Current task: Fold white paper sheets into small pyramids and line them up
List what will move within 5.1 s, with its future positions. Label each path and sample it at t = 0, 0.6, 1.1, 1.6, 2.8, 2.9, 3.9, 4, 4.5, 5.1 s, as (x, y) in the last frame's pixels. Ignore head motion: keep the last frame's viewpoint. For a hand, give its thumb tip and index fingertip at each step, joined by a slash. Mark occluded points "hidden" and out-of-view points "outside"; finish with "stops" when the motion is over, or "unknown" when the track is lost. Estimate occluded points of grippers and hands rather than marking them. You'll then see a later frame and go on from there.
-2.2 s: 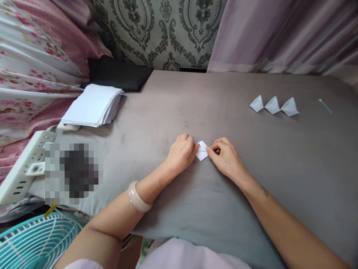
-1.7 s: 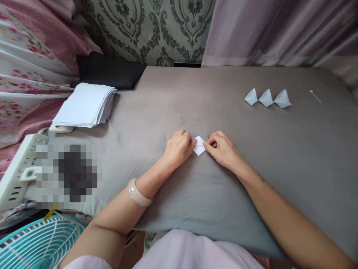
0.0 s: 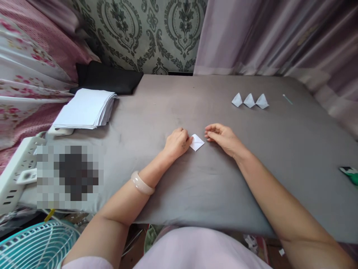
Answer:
small folded white paper: (196, 143) (191, 143) (191, 143) (192, 143) (194, 142) (195, 142) (191, 143) (190, 144) (194, 130) (192, 133)
left hand: (192, 138)/(187, 141) (182, 133)/(183, 139) (181, 133)/(183, 140) (186, 139)/(186, 140) (189, 141)/(188, 140) (190, 142)/(188, 141) (195, 136)/(192, 137) (196, 137)/(193, 138) (193, 131)/(192, 133) (194, 135)/(193, 136)
right hand: (207, 133)/(206, 130) (191, 139)/(194, 137) (189, 139)/(194, 137) (188, 140)/(193, 136) (194, 141)/(195, 134) (194, 141)/(195, 134) (192, 139)/(192, 139) (191, 141)/(192, 143) (194, 135)/(196, 132) (193, 138)/(195, 132)

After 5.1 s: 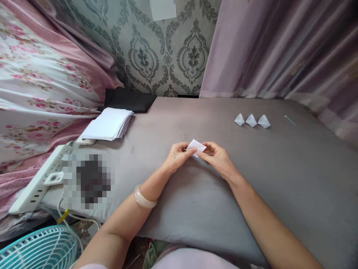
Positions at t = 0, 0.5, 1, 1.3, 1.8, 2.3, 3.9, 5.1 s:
left hand: (198, 149)/(197, 150) (195, 151)/(195, 151) (193, 154)/(192, 154) (192, 152)/(191, 153) (192, 151)/(190, 154) (192, 152)/(188, 156) (190, 153)/(200, 152) (191, 152)/(190, 153)
right hand: (197, 152)/(199, 147) (204, 152)/(202, 154) (203, 153)/(202, 155) (203, 152)/(204, 155) (203, 153)/(207, 156) (203, 153)/(208, 155) unknown

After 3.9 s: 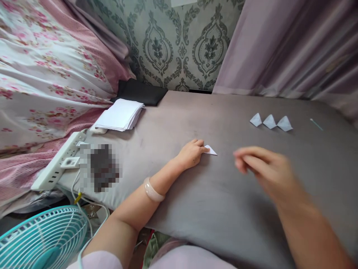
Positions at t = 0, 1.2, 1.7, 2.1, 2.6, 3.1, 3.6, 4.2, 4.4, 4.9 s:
small folded white paper: (210, 150) (207, 150) (209, 147) (209, 142) (211, 145) (206, 149) (208, 157) (206, 142) (205, 140) (212, 142)
left hand: (200, 151)/(210, 151) (202, 150)/(200, 150) (202, 147)/(201, 149) (205, 142)/(199, 138) (209, 145)/(206, 142) (209, 148)/(204, 150) (212, 154)/(209, 154) (206, 144)/(205, 142) (207, 144)/(206, 142) (212, 147)/(210, 145)

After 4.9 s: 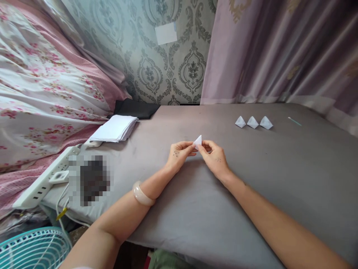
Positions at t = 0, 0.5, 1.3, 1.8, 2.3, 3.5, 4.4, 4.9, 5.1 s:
small folded white paper: (198, 141) (200, 150) (199, 152) (197, 143) (198, 152) (196, 147) (205, 159) stops
left hand: (198, 145)/(198, 144) (200, 147)/(201, 153) (198, 151)/(198, 150) (197, 147)/(193, 134) (199, 151)/(199, 147) (197, 152)/(194, 155) (204, 164)/(204, 163) (204, 160)/(204, 163) (202, 159)/(202, 162)
right hand: (197, 145)/(197, 145) (202, 151)/(198, 153) (201, 150)/(201, 152) (198, 146)/(200, 140) (197, 150)/(197, 151) (199, 147)/(200, 149) (211, 160)/(206, 162) (208, 161)/(209, 166) (209, 161)/(209, 167)

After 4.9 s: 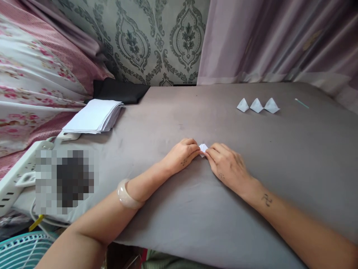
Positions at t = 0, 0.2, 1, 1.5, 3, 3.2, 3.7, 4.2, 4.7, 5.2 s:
small folded white paper: (203, 149) (203, 150) (203, 150) (203, 150) (204, 152) (202, 151) (199, 153) (202, 141) (204, 147) (203, 143)
left hand: (203, 152)/(202, 155) (200, 151)/(200, 154) (197, 148)/(198, 152) (198, 151)/(197, 152) (208, 150)/(204, 151) (205, 149)/(200, 152) (205, 149)/(199, 153) (202, 141)/(202, 142) (202, 149)/(200, 150) (200, 146)/(199, 146)
right hand: (207, 153)/(207, 158) (208, 153)/(208, 159) (207, 148)/(209, 154) (204, 151)/(219, 150) (205, 148)/(208, 148) (209, 143)/(205, 152) (199, 152)/(206, 159) (204, 143)/(201, 149) (209, 149)/(203, 145) (212, 147)/(208, 147)

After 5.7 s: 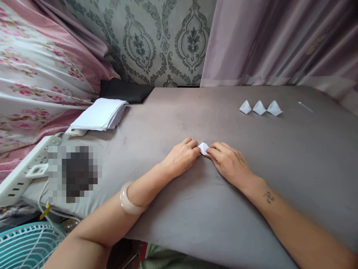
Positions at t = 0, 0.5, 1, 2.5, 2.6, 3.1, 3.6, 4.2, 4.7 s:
left hand: (200, 153)/(197, 155) (202, 150)/(200, 153) (201, 147)/(199, 151) (201, 148)/(203, 145) (200, 148)/(203, 144) (208, 146)/(205, 146) (208, 150)/(203, 151) (208, 146)/(205, 146) (202, 150)/(204, 147)
right hand: (208, 154)/(208, 156) (207, 153)/(206, 154) (206, 147)/(207, 152) (206, 147)/(207, 147) (206, 147)/(207, 147) (210, 146)/(212, 139) (210, 144)/(208, 146) (206, 147)/(206, 151) (207, 151)/(205, 144)

